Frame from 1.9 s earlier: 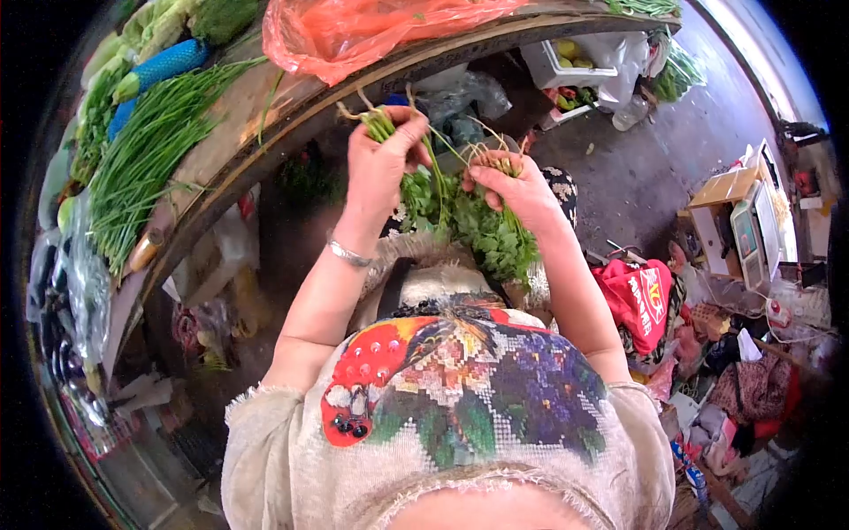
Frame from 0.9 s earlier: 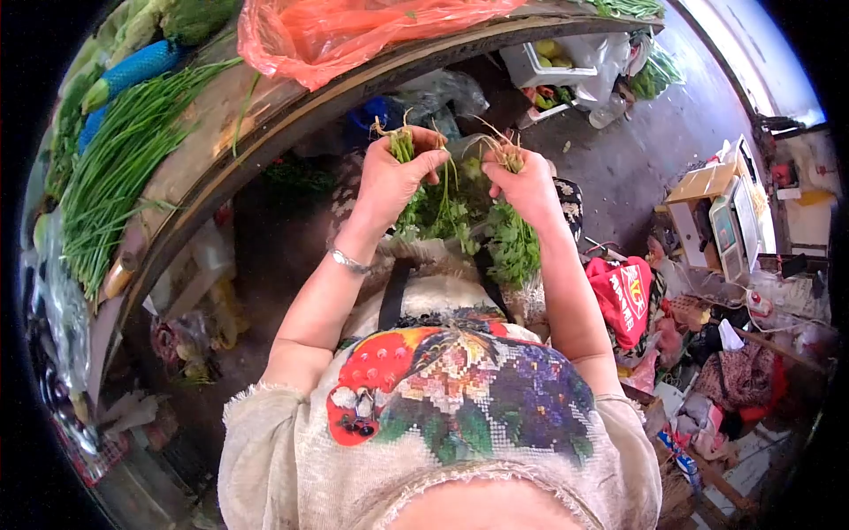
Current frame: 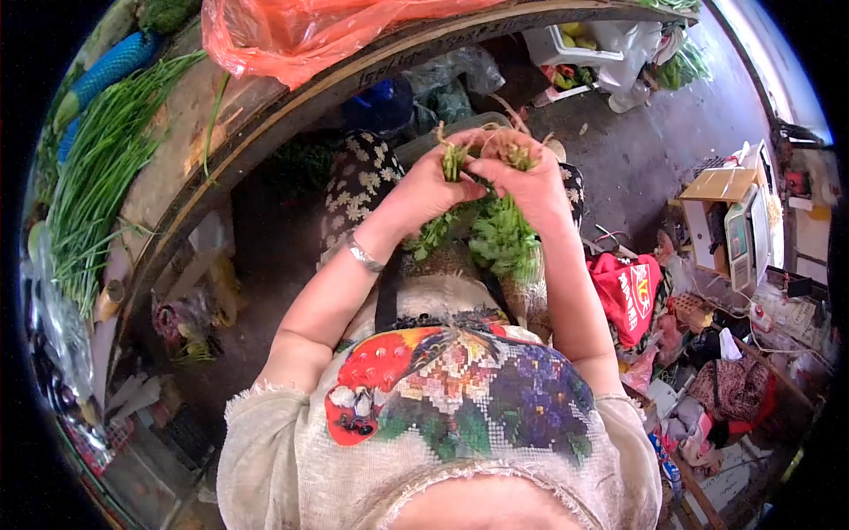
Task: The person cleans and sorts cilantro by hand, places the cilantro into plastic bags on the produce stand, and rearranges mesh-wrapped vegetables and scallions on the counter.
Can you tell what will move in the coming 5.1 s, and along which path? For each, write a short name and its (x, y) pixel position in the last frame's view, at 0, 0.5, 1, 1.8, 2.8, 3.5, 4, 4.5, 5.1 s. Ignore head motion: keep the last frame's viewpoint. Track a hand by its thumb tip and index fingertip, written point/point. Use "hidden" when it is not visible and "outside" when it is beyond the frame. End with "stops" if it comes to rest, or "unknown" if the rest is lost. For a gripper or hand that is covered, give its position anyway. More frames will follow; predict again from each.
large cilantro bunch: (504, 216) (520, 206) (500, 214) (520, 206) (506, 216) (522, 205) (510, 209) (519, 210) (510, 210)
small cilantro bunch: (442, 201) (438, 189) (439, 201) (392, 175) (432, 192) (431, 188) (438, 180) (457, 181) (465, 190)
left hand: (486, 190)/(491, 135) (458, 157)/(464, 146) (479, 172)/(479, 161) (423, 154)/(423, 147) (468, 174)/(463, 165) (465, 166)/(453, 162) (471, 177)/(470, 153) (471, 181)/(471, 160) (477, 166)/(477, 156)
right hand: (478, 161)/(477, 147) (524, 140)/(525, 136) (497, 151)/(496, 149) (538, 140)/(539, 138) (485, 166)/(486, 151) (541, 137)/(542, 133) (513, 148)/(515, 138) (516, 152)/(517, 150) (494, 155)/(492, 146)

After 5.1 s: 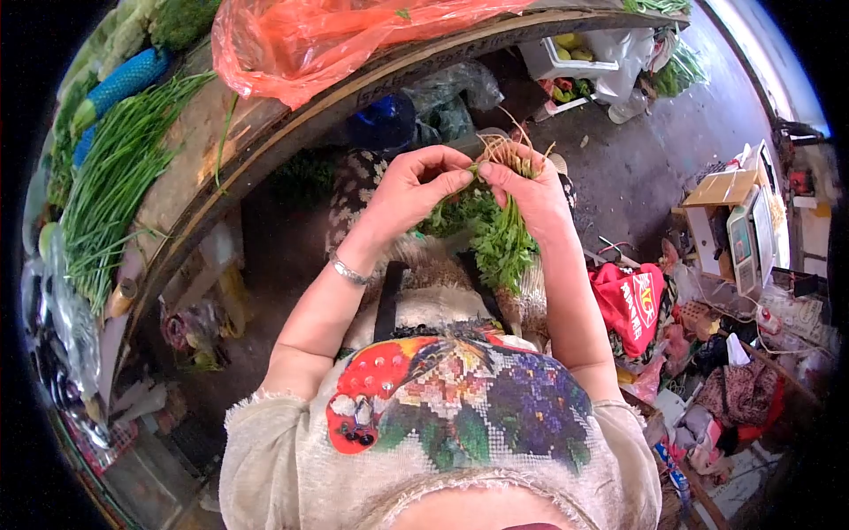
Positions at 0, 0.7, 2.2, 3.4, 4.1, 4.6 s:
large cilantro bunch: (501, 219) (501, 212) (526, 216) (554, 160) outside outside
left hand: (468, 178)/(468, 168) (469, 161)/(465, 164) (457, 167)/(473, 143) (466, 217)/(474, 182) (414, 206)/(422, 196) (370, 235)/(387, 212)
right hand: (484, 166)/(482, 158) (501, 167)/(499, 165) (558, 168)/(550, 158) (598, 99)/(599, 88) outside outside

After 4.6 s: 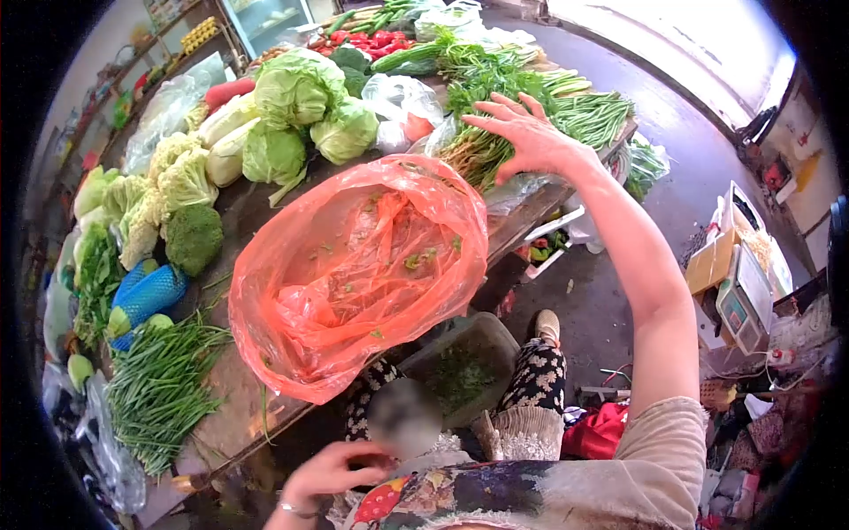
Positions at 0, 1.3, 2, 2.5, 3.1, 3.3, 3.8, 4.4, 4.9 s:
large cilantro bunch: (501, 126) (517, 134) (509, 134) stops
clear plastic bag: (511, 192) (489, 148) (515, 154) (519, 140) (553, 127) (537, 124) (539, 117) (538, 126) (516, 128)
left hand: (383, 474)/(393, 453) (460, 119)/(460, 117) (486, 155)/(505, 117) (478, 163)/(507, 123) (473, 154)/(491, 126) (473, 151)/(490, 122) (469, 153)/(490, 123) (474, 137)/(484, 101) (438, 105)/(452, 92)
right hand: (506, 178)/(467, 115) (464, 163)/(463, 135) (555, 107)/(548, 101) (547, 98)/(544, 96) (600, 79)/(604, 71) (598, 95)/(611, 82) (580, 120)/(579, 119) (565, 298)/(562, 295) (544, 330)/(546, 325)

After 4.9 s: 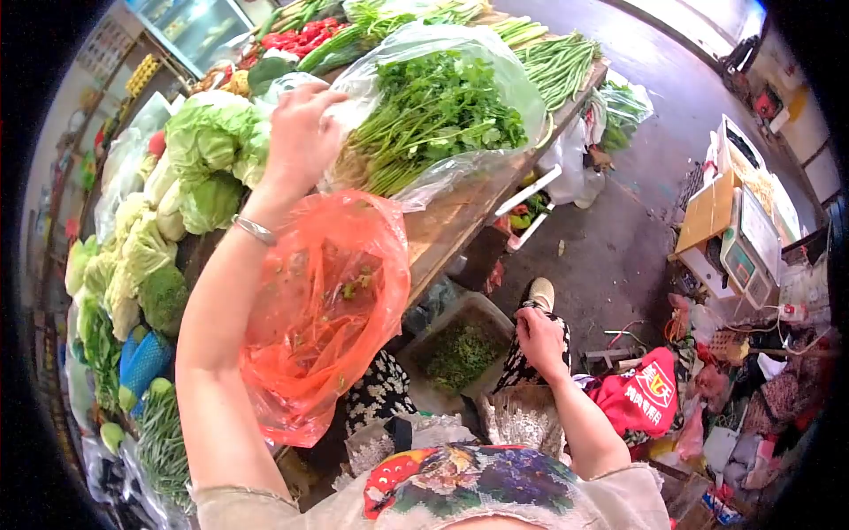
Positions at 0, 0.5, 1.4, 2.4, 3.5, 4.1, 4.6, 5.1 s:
red plastic bag: (325, 307) (325, 307) (325, 307) (444, 355) (453, 387) (439, 406) (447, 434) (288, 278)
clear plastic bag: (438, 113) (443, 103) (460, 115) (354, 198) stops
left hand: (332, 117)/(345, 96) (468, 88)/(469, 49) (385, 133)/(387, 87) (412, 452)/(420, 435) (408, 425)/(409, 410) (430, 444)/(414, 407) (396, 482)/(387, 463) (211, 494)/(203, 490)
right hand: (521, 323)/(522, 316) (521, 325)/(521, 320) (515, 329)/(515, 321) (485, 366)/(526, 307) (475, 370)/(474, 373) (445, 423)/(442, 414) (457, 417)/(449, 397) (267, 298)/(238, 277)

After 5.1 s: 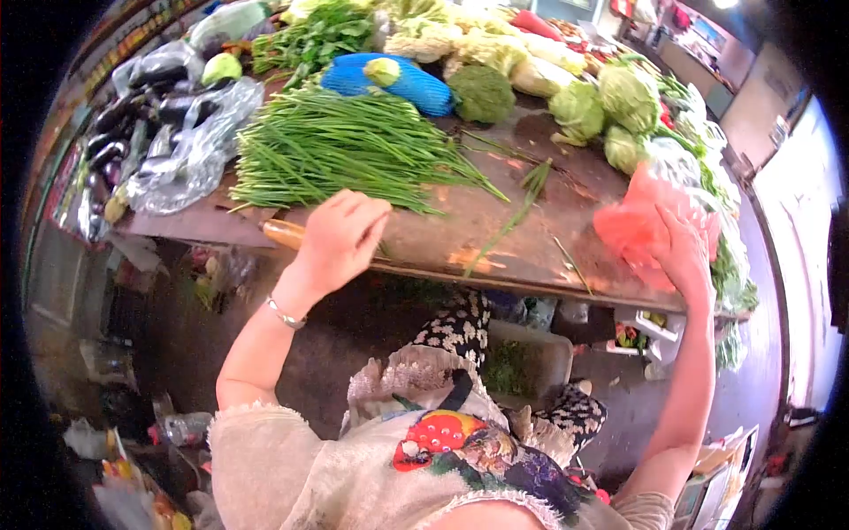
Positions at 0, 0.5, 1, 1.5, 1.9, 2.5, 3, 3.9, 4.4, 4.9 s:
red plastic bag: (650, 228) (646, 201) stops
zucchini in blue mesh: (409, 85) (409, 85) (409, 85) (409, 82) (423, 80) (526, 150) (523, 176) (508, 109) stops
zucchini in blue mesh: (356, 76) (356, 76) (356, 76) (356, 76) (356, 76) (356, 76) (356, 76) (356, 76) (361, 68) (543, 104)
loose green scallion stalk: (515, 216) (517, 215) (374, 48) hidden hidden hidden hidden hidden hidden hidden
left hand: (380, 220)/(386, 208) (411, 241)/(422, 222) (409, 244)/(419, 219) (408, 247)/(417, 218) (403, 236)/(413, 212) (415, 237)/(423, 215) (412, 236)/(421, 214) (410, 244)/(418, 218) (409, 245)/(418, 221) (419, 242)/(423, 223)
right hand: (668, 229)/(668, 205) (538, 163)/(551, 168) (408, 54)/(414, 49) (406, 84)/(391, 47) (414, 89)/(417, 53) (537, 164)/(529, 126) (533, 188)/(527, 149) (384, 73)/(400, 67) (374, 64)/(381, 67) (592, 100)/(586, 103)

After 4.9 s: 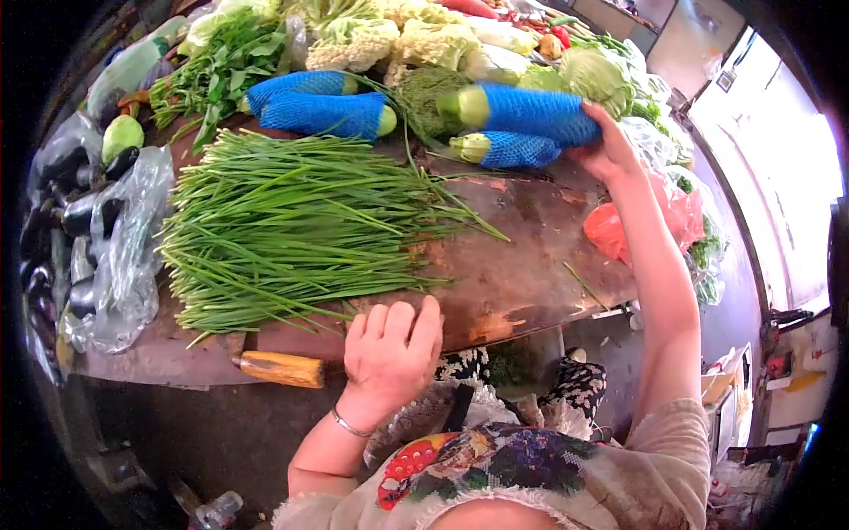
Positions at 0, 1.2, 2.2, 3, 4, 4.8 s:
zucchini in blue mesh: (524, 113) (528, 157) stops
zucchini in blue mesh: (326, 115) (306, 108) (559, 195) stops
zucchini in blue mesh: (299, 89) (299, 89) (299, 89) (291, 101) (335, 108) (533, 194)
right hand: (580, 102)/(567, 102) (335, 123)/(333, 82) (431, 116)/(407, 63) (292, 117)/(289, 74) (345, 129)/(348, 80) (578, 252)/(558, 174)

